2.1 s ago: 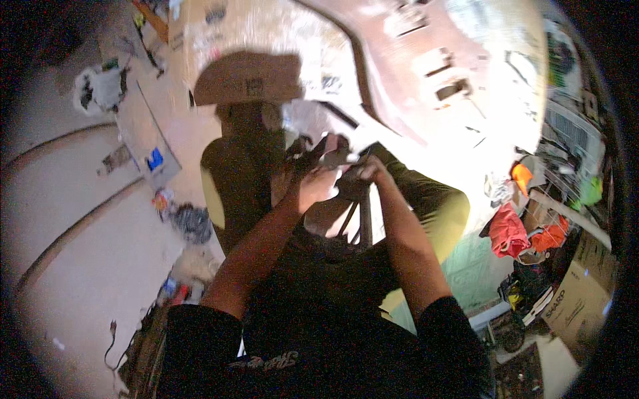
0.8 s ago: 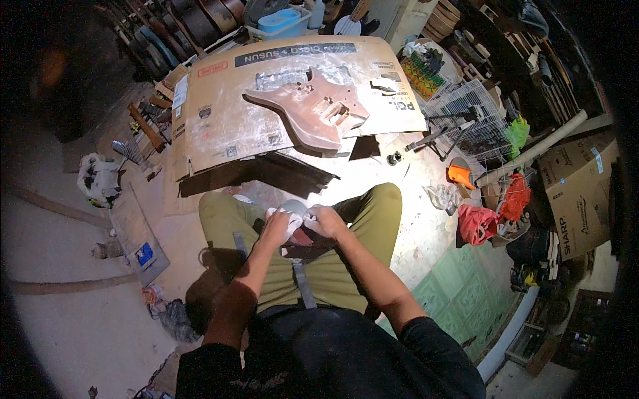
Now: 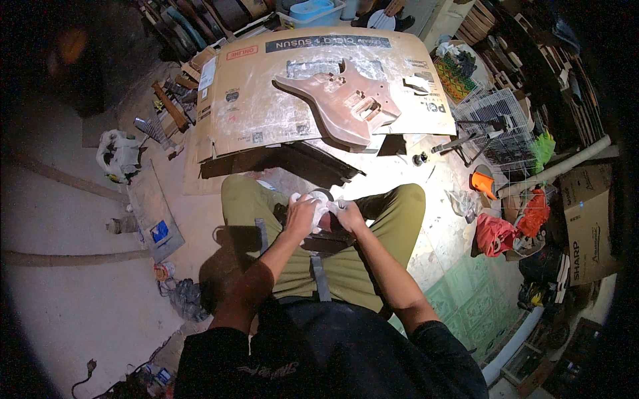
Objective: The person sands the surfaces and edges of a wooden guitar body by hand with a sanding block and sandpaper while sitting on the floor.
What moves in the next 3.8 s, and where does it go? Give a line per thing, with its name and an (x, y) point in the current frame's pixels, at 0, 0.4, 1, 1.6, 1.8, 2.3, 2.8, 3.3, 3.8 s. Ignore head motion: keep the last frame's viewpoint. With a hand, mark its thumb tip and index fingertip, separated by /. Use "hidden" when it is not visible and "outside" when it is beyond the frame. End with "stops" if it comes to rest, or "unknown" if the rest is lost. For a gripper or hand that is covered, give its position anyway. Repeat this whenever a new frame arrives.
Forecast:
reddish-brown sandpaper piece: (326, 217) (311, 187) (353, 181) (306, 200) (310, 199) (325, 171) (336, 171) (353, 168) (376, 175)
gray sanding block: hidden (335, 196) (367, 164) (347, 159) (339, 163) (353, 174) (341, 188) (353, 187) (369, 193)
left hand: (316, 210)/(318, 206) (325, 219)/(323, 214) (330, 198)/(326, 187) (306, 199)/(304, 194) (309, 195)/(307, 192) (322, 167)/(322, 161) (335, 171)/(333, 159) (354, 166)/(353, 155) (378, 171)/(372, 163)
right hand: (324, 204)/(328, 210) (336, 188)/(342, 197) (358, 155)/(357, 158) (347, 163)/(355, 148) (339, 170)/(348, 162) (357, 181)/(348, 174) (360, 168)/(334, 166) (367, 167)/(345, 172) (381, 175)/(362, 190)

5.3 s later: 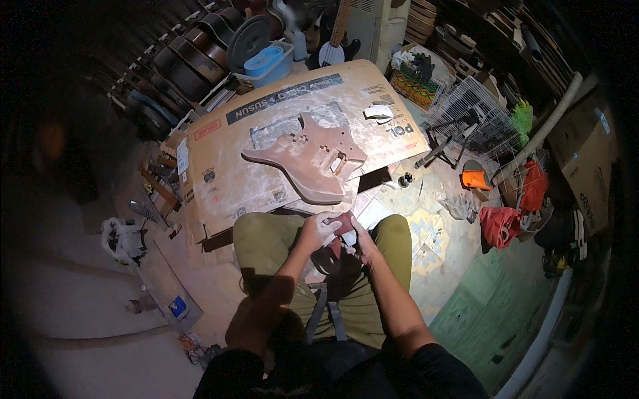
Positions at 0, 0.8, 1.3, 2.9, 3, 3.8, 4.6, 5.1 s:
wooden guitar body: (313, 160) (313, 160) (311, 158) (282, 147) (282, 149) (290, 145) (286, 154) (292, 152)
reddish-brown sandpaper piece: (341, 223) (346, 242) (357, 219) (360, 176) (362, 173) (334, 142) (334, 158) (336, 159)
gray sanding block: (348, 237) (354, 258) (357, 236) hidden hidden hidden hidden hidden
left hand: (338, 225)/(336, 215) (335, 248)/(328, 236) (336, 214)/(327, 183) (264, 147)/(260, 118) (262, 148)/(260, 119) (320, 148)/(317, 133) (310, 151)/(314, 137) (322, 155)/(319, 141)
right hand: (353, 215)/(337, 230) (355, 235)/(340, 237) (368, 216)/(359, 216) (354, 174)/(360, 172) (355, 171)/(362, 168) (335, 150)/(338, 122) (337, 171)/(329, 143) (338, 167)/(338, 145)

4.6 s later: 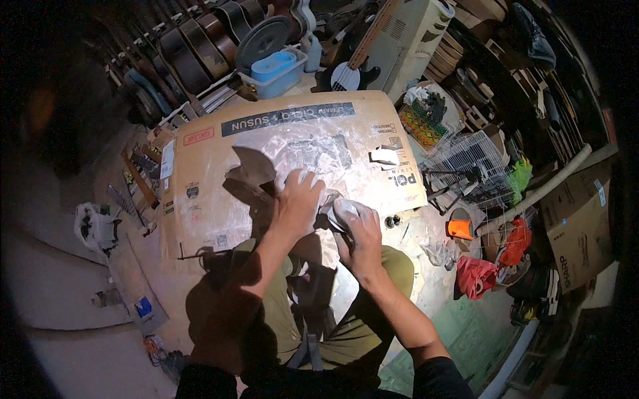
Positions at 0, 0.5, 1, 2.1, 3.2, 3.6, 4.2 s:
reddish-brown sandpaper piece: (338, 218) (341, 220) (337, 223) (337, 217) (340, 210) (335, 217) (331, 232)
right hand: (339, 231)/(338, 202) (341, 227)/(347, 206) (336, 229)/(343, 208) (337, 224)/(346, 200) (341, 222)/(350, 199) (335, 232)/(344, 209) (333, 239)/(341, 217)

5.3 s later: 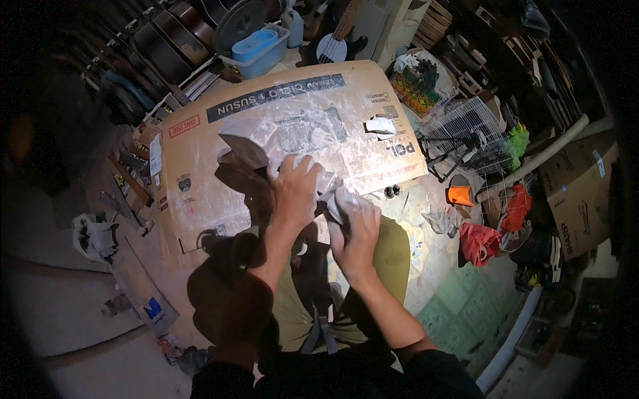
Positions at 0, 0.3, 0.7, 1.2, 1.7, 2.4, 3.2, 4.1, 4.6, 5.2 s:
reddish-brown sandpaper piece: (333, 206) (333, 199) (371, 165) (360, 164) (362, 167) (356, 179) (360, 183) (349, 183) (344, 195) (341, 196)
gray sanding block: hidden hidden hidden hidden (360, 195) (351, 211) (356, 214) hidden hidden hidden
left hand: (311, 182)/(317, 165) (313, 186)/(315, 166) (332, 189)/(329, 167) (323, 183)/(322, 168) (333, 192)/(326, 169) (328, 186)/(325, 173) (332, 190)/(327, 176) (323, 189)/(316, 165) (314, 183)/(327, 169) (313, 180)/(326, 168)
right hand: (334, 214)/(340, 192) (334, 208)/(340, 185) (364, 166)/(374, 157) (355, 166)/(364, 156) (374, 169)/(358, 157) (364, 186)/(342, 167) (369, 196)/(342, 167) (348, 195)/(357, 170) (347, 206)/(351, 181) (344, 203)/(350, 180)

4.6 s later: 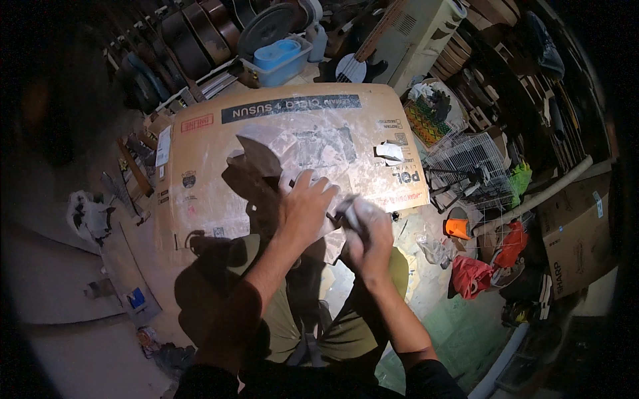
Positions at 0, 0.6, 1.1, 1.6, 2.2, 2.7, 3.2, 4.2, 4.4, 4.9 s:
reddish-brown sandpaper piece: (348, 215) (346, 216) (342, 224) (337, 228) (343, 220) (341, 223) (339, 236) (334, 238) (345, 210) (349, 202)
right hand: (349, 227)/(357, 202) (347, 223)/(356, 201) (343, 235)/(351, 214) (339, 239)/(349, 215) (344, 228)/(357, 203) (341, 231)/(354, 206) (335, 245)/(345, 218) (336, 242)/(345, 216) (346, 226)/(356, 198) (346, 222)/(356, 190)

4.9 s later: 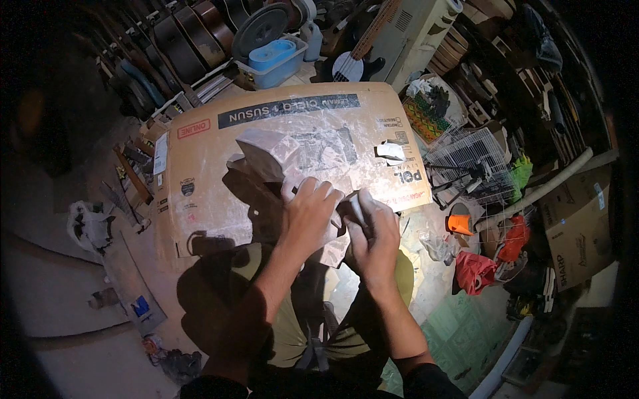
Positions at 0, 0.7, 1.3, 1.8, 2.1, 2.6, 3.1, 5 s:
reddish-brown sandpaper piece: (352, 209) (366, 188) (380, 223) (369, 220) (363, 216) (347, 216) (372, 190) (349, 221)
left hand: (328, 211)/(337, 197) (335, 215)/(339, 184) (336, 228)/(333, 205) (337, 226)/(331, 201) (320, 215)/(327, 195) (323, 214)/(326, 196) (331, 225)/(327, 196) (307, 204)/(325, 192)
right hand: (350, 230)/(359, 198) (364, 205)/(370, 178) (373, 231)/(387, 211) (365, 230)/(380, 205) (359, 234)/(367, 204) (353, 232)/(353, 203) (369, 203)/(379, 179) (341, 240)/(351, 220)

